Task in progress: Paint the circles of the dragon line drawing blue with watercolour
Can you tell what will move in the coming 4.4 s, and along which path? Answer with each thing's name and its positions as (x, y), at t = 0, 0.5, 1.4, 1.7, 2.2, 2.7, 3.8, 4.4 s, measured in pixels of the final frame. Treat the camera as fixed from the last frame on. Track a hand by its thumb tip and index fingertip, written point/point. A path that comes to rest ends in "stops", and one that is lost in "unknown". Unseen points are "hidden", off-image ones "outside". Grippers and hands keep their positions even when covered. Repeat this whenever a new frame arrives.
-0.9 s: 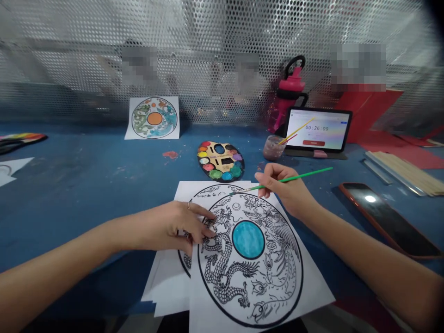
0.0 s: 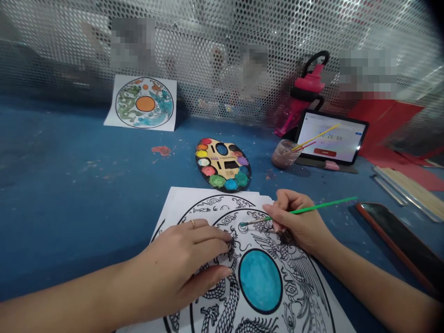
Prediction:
left hand: (227, 269)/(235, 257) (225, 261)/(235, 258) (224, 257)/(237, 256) stops

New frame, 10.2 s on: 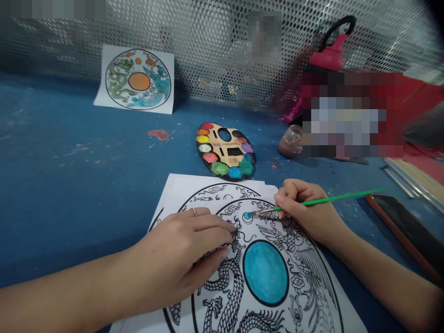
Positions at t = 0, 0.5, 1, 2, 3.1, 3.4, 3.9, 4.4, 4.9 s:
green paintbrush: (316, 202) (316, 201) (314, 201) (329, 199) (297, 186) (301, 187) (348, 220) (333, 214) (334, 216)
right hand: (273, 196)/(294, 207) (274, 197)/(295, 207) (274, 197)/(295, 206) (282, 188)/(300, 206) (261, 176)/(264, 185) (263, 176)/(267, 185) (278, 210)/(295, 213) (274, 206)/(298, 213) (274, 206)/(300, 214)

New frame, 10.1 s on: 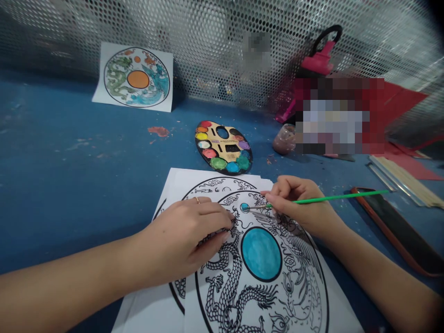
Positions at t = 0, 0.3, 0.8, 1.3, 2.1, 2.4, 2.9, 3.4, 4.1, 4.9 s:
green paintbrush: (317, 200) (319, 202) (322, 201) (301, 173) (298, 168) (321, 197) (320, 205) (322, 208) (325, 211) (326, 213)
right hand: (265, 198)/(287, 205) (266, 199)/(286, 206) (267, 202)/(285, 205) (260, 168)/(270, 171) (258, 164)/(268, 167) (265, 192)/(276, 195) (264, 203)/(280, 206) (263, 205)/(279, 209) (264, 205)/(282, 212) (263, 209)/(282, 214)

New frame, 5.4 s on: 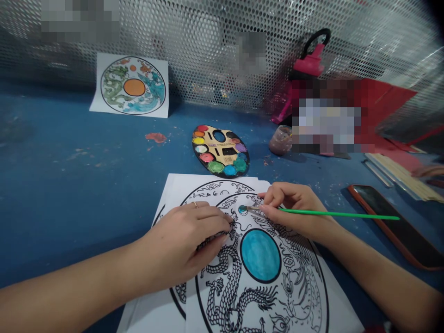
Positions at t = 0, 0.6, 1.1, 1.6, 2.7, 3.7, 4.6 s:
green paintbrush: (321, 213) (322, 214) (322, 213) (322, 215) (327, 216) stops

